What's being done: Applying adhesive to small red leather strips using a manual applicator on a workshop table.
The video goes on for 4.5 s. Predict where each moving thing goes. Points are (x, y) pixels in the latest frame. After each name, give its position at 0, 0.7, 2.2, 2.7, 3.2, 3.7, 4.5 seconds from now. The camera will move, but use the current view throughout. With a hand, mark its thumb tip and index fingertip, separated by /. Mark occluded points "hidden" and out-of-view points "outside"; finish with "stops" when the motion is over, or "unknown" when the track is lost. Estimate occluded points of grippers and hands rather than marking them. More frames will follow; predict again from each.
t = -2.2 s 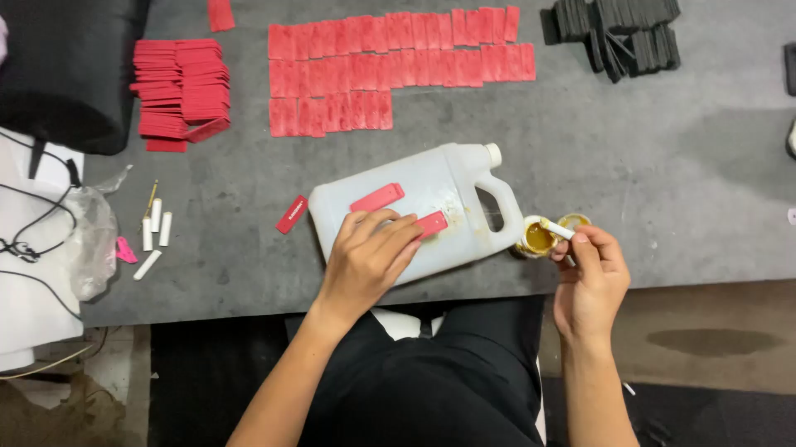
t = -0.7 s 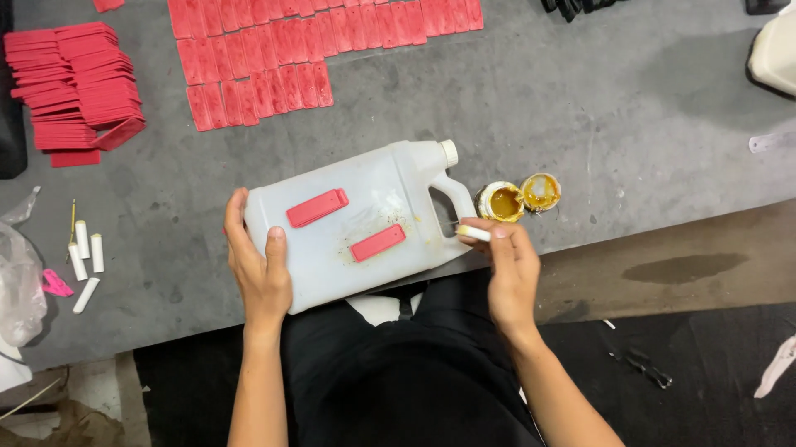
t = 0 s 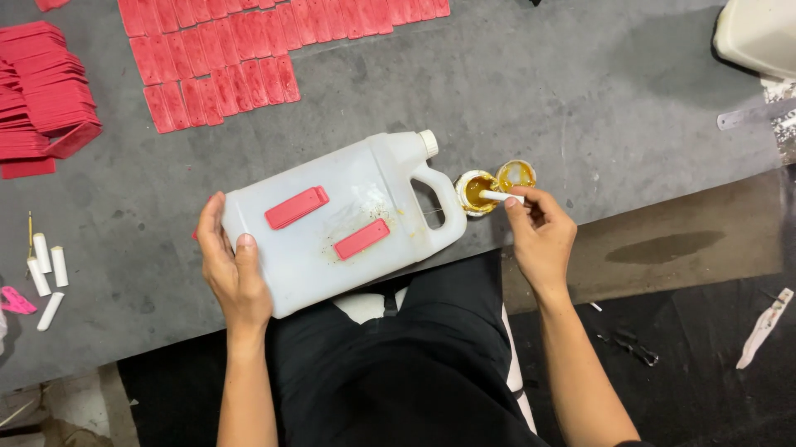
white glue applicator stick: (500, 196) (484, 196) (523, 201) (348, 250) (352, 237) (341, 249) (320, 251)
left hand: (246, 239)/(214, 199) (251, 236)/(220, 202) (288, 264)/(292, 248) (322, 272)/(326, 256) (314, 273)/(318, 262) (308, 268)/(312, 264) (300, 263)/(306, 265)
right hand: (509, 199)/(513, 189) (491, 185)/(498, 193) (551, 195)/(545, 193) (356, 253)/(352, 252) (362, 240)/(360, 240) (350, 252)/(346, 251) (333, 252)/(324, 253)

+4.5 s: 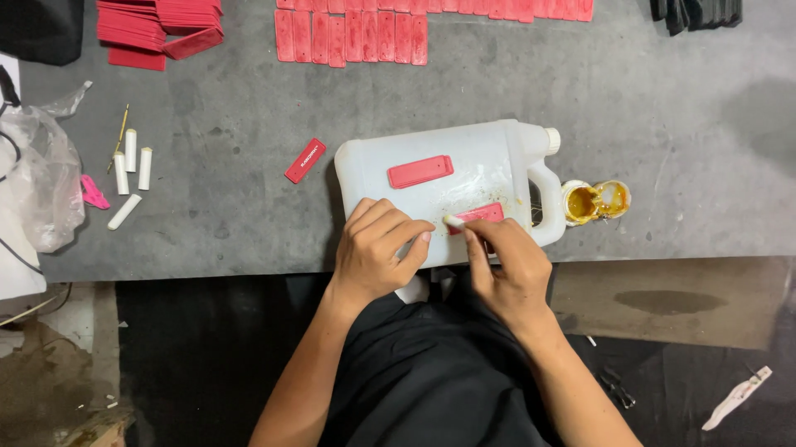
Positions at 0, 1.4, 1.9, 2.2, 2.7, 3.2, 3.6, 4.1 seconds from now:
white glue applicator stick: (454, 222) (459, 237) (495, 223) (503, 220) (472, 232) (591, 207) (592, 212) (589, 204)
right hand: (466, 226)/(459, 225) (471, 244)/(466, 244) (501, 232)/(495, 232) (514, 228)/(509, 229) (480, 244)/(477, 245) (606, 209)/(608, 209) (617, 206)/(615, 218) (596, 203)/(601, 201)

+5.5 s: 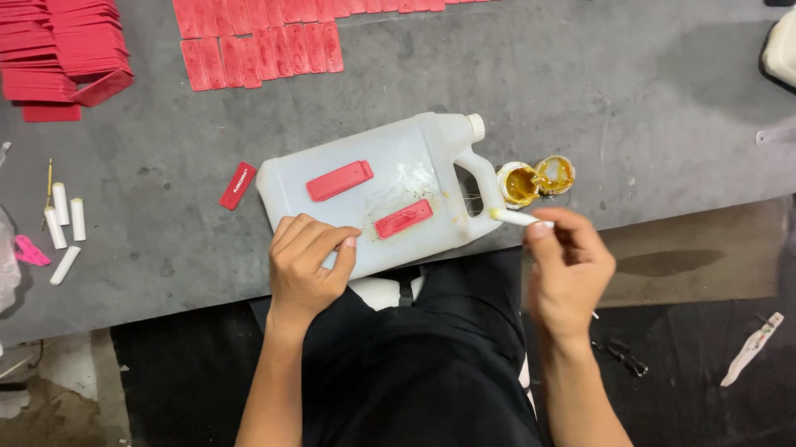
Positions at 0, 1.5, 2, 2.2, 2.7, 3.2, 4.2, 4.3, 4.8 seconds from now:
white glue applicator stick: (517, 219) (428, 217) (431, 216) (425, 200) (427, 223) (396, 222) (416, 206) (389, 221) (393, 225)
right hand: (535, 221)/(538, 213) (438, 221)/(434, 223) (444, 217)/(439, 219) (439, 207)/(429, 208) (435, 234)/(430, 235) (407, 233)/(402, 233) (427, 213)/(419, 213) (401, 231)/(393, 231) (401, 231)/(397, 230)

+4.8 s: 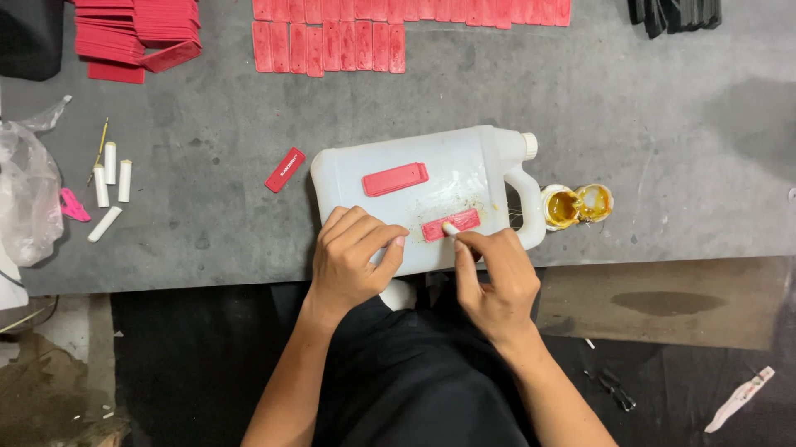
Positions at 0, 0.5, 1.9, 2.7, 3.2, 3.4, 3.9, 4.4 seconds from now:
white glue applicator stick: (451, 230) (445, 223) (507, 249) (523, 233) (537, 49) (485, 32) (446, 20) (436, 15)
red leather strip: (450, 225) (450, 225) (450, 225) (464, 227) (444, 63) (427, 66) (422, 75) (415, 61)
left hand: (400, 231)/(406, 237) (399, 231)/(405, 237) (425, 242)/(418, 222) (444, 250)/(442, 235) (428, 87)/(422, 71) (417, 88)/(411, 74) (408, 100)/(408, 94) (410, 96)/(405, 94)
right hand: (458, 237)/(455, 235) (455, 229)/(448, 227) (527, 257)/(526, 253) (545, 238)/(545, 231) (558, 57)/(553, 53) (502, 35)/(499, 37) (462, 19)/(459, 24) (453, 15)/(449, 21)

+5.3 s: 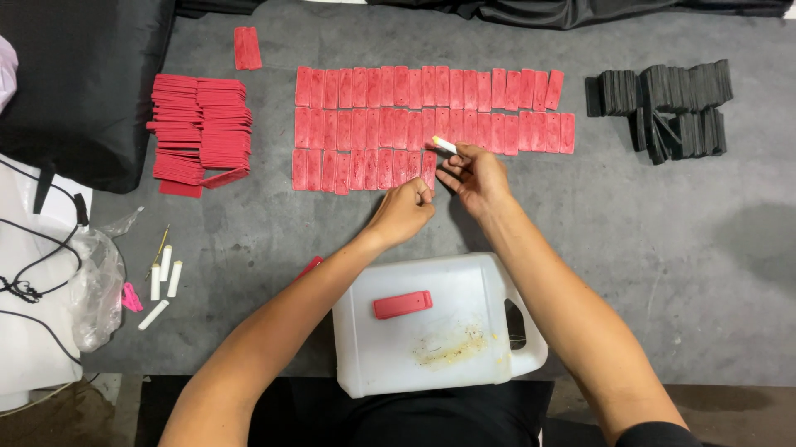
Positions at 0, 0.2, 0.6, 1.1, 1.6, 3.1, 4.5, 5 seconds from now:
white glue applicator stick: (445, 145) (443, 145) (449, 156) (501, 214) (555, 319) (582, 335) (466, 366) (445, 377)
red leather strip: (402, 304) (402, 304) (402, 304) (402, 304) (403, 301) (457, 353) stops
left hand: (429, 209)/(428, 203) (429, 209)/(428, 203) (430, 210)/(429, 204) (425, 221)/(427, 212) (393, 320)/(403, 300) (444, 384)/(446, 371) (427, 387)/(432, 373) (409, 385)/(419, 378)
right hand: (459, 146)/(457, 147) (457, 147)/(456, 148) (464, 156)/(460, 157) (519, 220)/(512, 215) (573, 329)/(566, 321) (607, 328)/(598, 355) (471, 372)/(472, 365) (451, 382)/(451, 378)

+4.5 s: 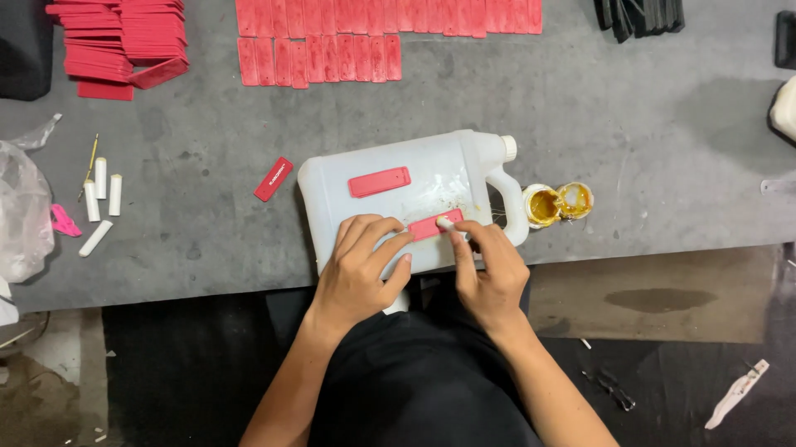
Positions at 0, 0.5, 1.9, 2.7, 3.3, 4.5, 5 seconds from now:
white glue applicator stick: (446, 225) (426, 233) (572, 212) (738, 224) (695, 217) (593, 237) (791, 218)
left hand: (408, 251)/(412, 237) (389, 246)/(400, 237) (399, 242)/(406, 236) stops
right hand: (451, 230)/(452, 222) (432, 236)/(432, 233) (596, 200)/(587, 222) (786, 238)/(783, 232) (745, 208)/(706, 247) (616, 225)/(611, 227) outside

